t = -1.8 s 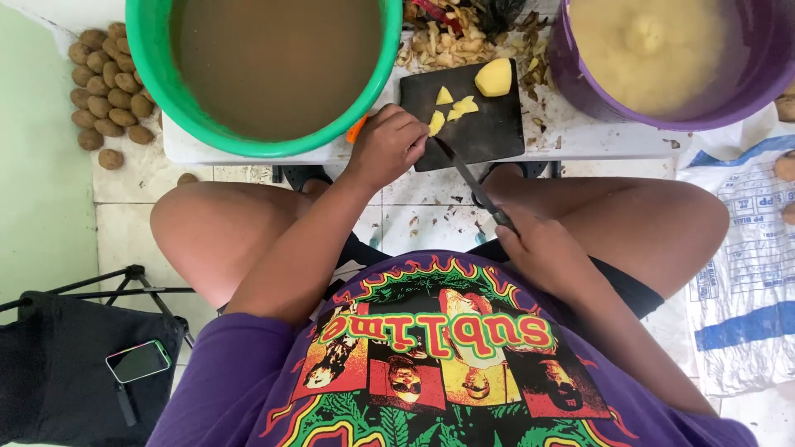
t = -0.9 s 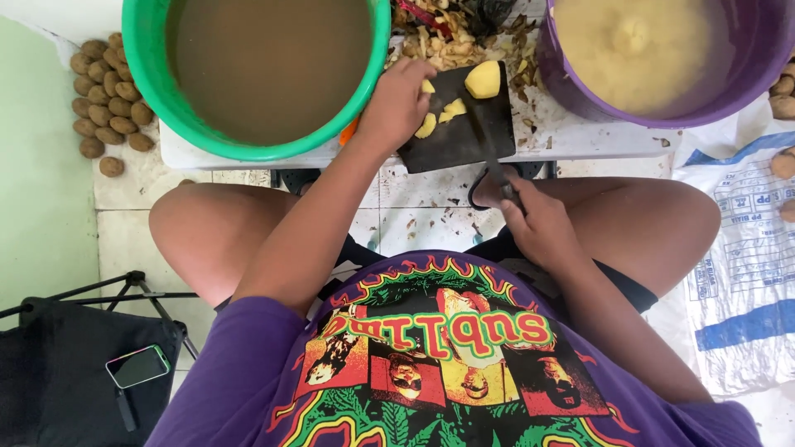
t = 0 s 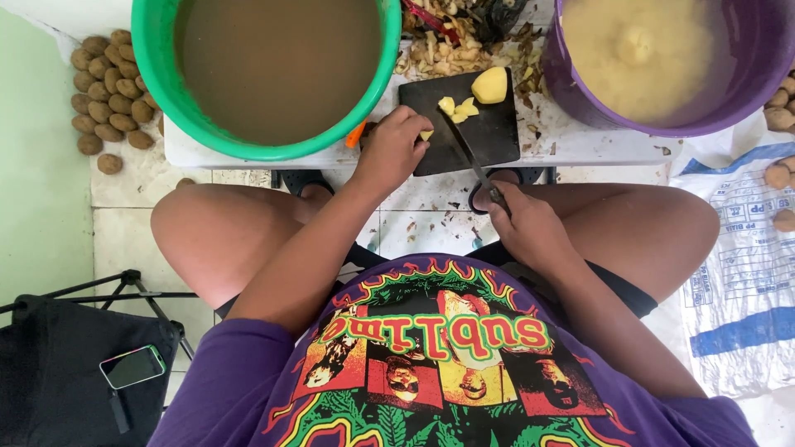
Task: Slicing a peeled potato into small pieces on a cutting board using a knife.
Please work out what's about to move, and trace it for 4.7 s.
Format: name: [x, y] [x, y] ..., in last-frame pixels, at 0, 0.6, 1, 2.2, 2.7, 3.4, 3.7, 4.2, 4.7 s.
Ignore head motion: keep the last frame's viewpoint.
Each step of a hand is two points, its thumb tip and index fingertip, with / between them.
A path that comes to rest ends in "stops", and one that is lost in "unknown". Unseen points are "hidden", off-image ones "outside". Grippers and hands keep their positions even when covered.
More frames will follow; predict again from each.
dark-bladed kitchen knife: [476, 165] [456, 171] [458, 170] [468, 185] [461, 179] [458, 175] [458, 175] [458, 181] [469, 190]
left hand: [423, 144]/[429, 129] [425, 141]/[427, 139] [423, 142]/[425, 139] [425, 142]/[429, 134] [423, 143]/[424, 143] [422, 141]/[423, 143] [422, 140]/[422, 144] [422, 140]/[429, 130] [423, 141]/[427, 132]
right hand: [491, 204]/[493, 184] [470, 206]/[474, 188] [475, 205]/[477, 187] [484, 224]/[489, 208] [475, 218]/[479, 199] [475, 216]/[479, 197] [474, 217]/[478, 197] [471, 219]/[477, 206] [484, 229]/[490, 215]

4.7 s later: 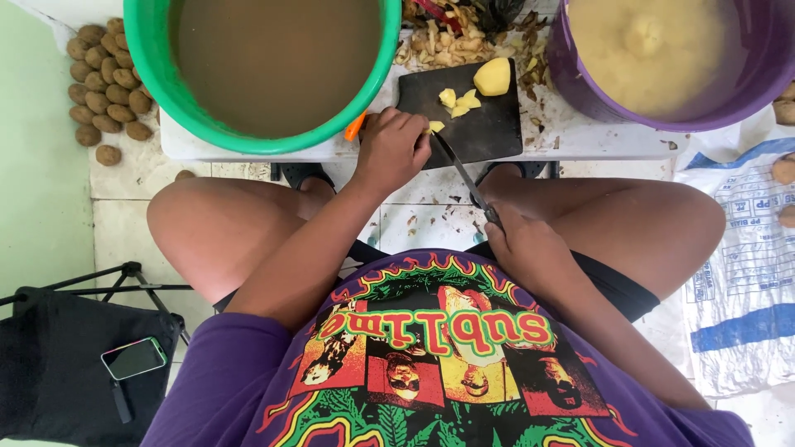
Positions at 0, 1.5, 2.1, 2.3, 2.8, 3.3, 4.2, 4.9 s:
dark-bladed kitchen knife: [470, 184] [469, 180] [463, 175] [463, 175] [458, 176] [488, 179] [537, 131] [499, 154]
left hand: [423, 134]/[427, 125] [421, 135]/[421, 131] [423, 136]/[420, 134] [422, 137]/[421, 134] [422, 135]/[420, 134] [423, 130]/[423, 127] [468, 118]/[467, 91] [432, 130]/[460, 87]
right hand: [485, 224]/[491, 209] [483, 220]/[490, 204] [478, 217]/[485, 200] [478, 217]/[484, 199] [472, 216]/[479, 199] [503, 223]/[508, 199] [536, 184]/[542, 162] [519, 192]/[524, 179]

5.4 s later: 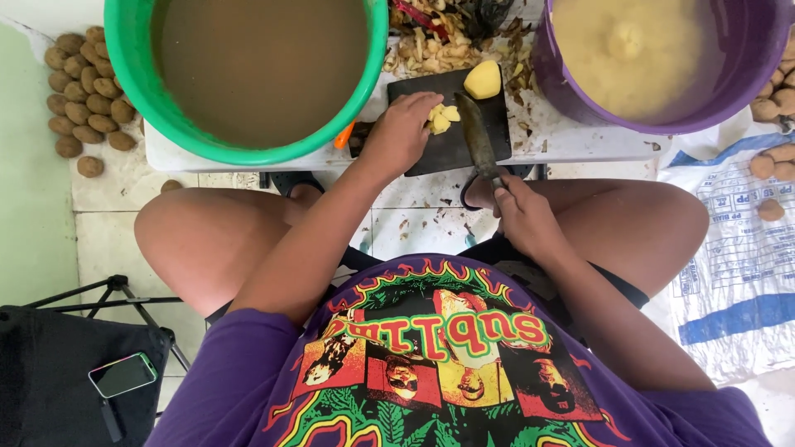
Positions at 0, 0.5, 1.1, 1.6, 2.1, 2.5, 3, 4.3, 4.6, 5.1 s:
dark-bladed kitchen knife: [483, 156] [462, 159] [464, 171] [480, 163] [679, 86] [688, 86] [696, 85] [481, 135] [478, 143] [475, 144]
large peeled potato chunk: [483, 79] [483, 79] [483, 79] [483, 79] [483, 79] [484, 80] [485, 78] [464, 99] [463, 98] [452, 102]
bunch of small potato pieces: [442, 118] [438, 117] [443, 114] [459, 105] [678, 11] hidden hidden hidden hidden hidden
left hand: [423, 132]/[440, 98] [431, 127]/[437, 93] [435, 127]/[441, 94] [403, 118]/[425, 90] [419, 126]/[433, 99] [481, 106]/[486, 60] [483, 101]/[494, 58] [459, 116]/[453, 93] [459, 116]/[453, 94] [449, 121]/[448, 94]
right hand: [503, 186]/[497, 179] [479, 189]/[473, 183] [482, 188]/[467, 184] [502, 189]/[483, 193] [674, 145]/[678, 114] [676, 144]/[695, 116] [676, 153]/[684, 120] [490, 191]/[503, 164] [483, 192]/[498, 173] [484, 194]/[495, 178]

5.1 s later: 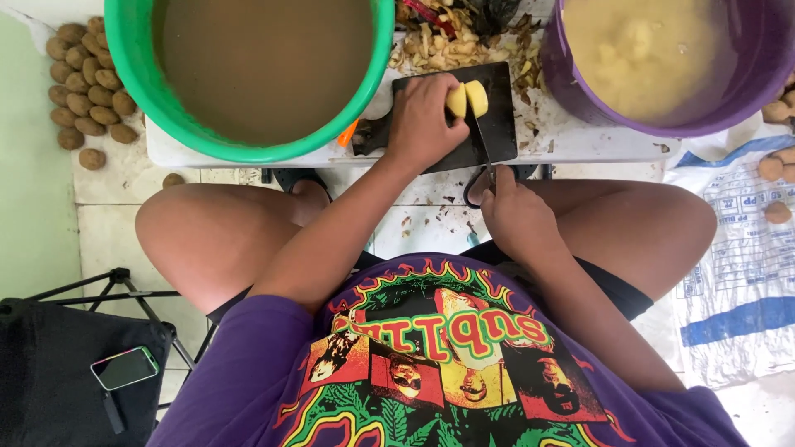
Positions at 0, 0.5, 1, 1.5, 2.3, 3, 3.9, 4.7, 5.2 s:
dark-bladed kitchen knife: [481, 144] [495, 151] [522, 136] [460, 159] [464, 154] [469, 165] [491, 175] [517, 177] [476, 154]
large peeled potato chunk: [458, 101] [453, 108] [465, 104] [417, 128] [446, 120] [452, 121] [447, 148] [443, 135] [442, 122]
left hand: [455, 120]/[455, 93] [460, 116]/[460, 73] [467, 111]/[475, 86] [413, 133]/[417, 111] [436, 137]/[436, 105] [429, 124]/[465, 119] [433, 161]/[459, 139] [435, 151]/[458, 123] [432, 139]/[432, 110]
right hand: [489, 195]/[500, 179] [500, 199]/[503, 174] [519, 195]/[532, 165] [471, 207]/[478, 185] [472, 209]/[481, 184] [472, 205]/[489, 204] [526, 212]/[521, 189] [553, 208]/[545, 184] [484, 204]/[492, 173]

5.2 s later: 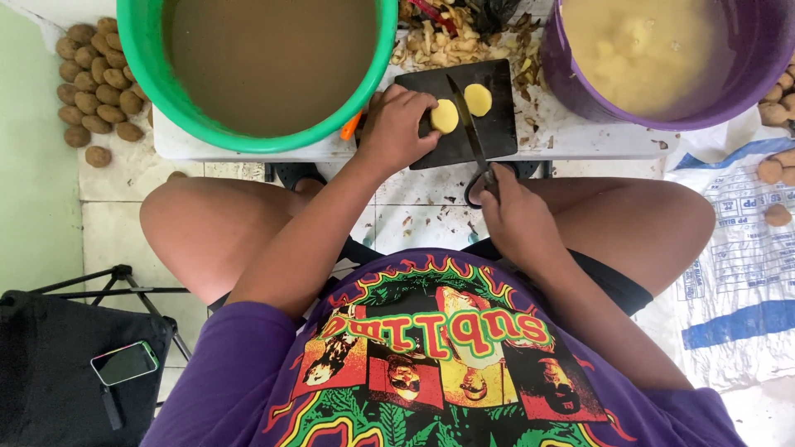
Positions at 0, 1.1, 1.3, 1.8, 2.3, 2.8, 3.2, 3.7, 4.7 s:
dark-bladed kitchen knife: [477, 147] [470, 145] [472, 137] [474, 128] [447, 158] [448, 161] [447, 167] [449, 164] [453, 170]
large peeled potato chunk: [443, 117] [446, 113] [439, 118] [428, 120] [419, 132] stops
left hand: [434, 134]/[434, 105] [449, 132]/[439, 100] [434, 129]/[442, 107] [431, 135]/[434, 111] [414, 137]/[418, 131] [415, 135]/[420, 133] [417, 134]/[420, 133] stops
right hand: [484, 195]/[493, 167] [480, 189]/[490, 163] [484, 180]/[487, 160] [484, 178]/[490, 152] [463, 205]/[466, 176] [467, 209]/[469, 184] [464, 214]/[466, 191] [467, 213]/[470, 188] [472, 221]/[476, 196]

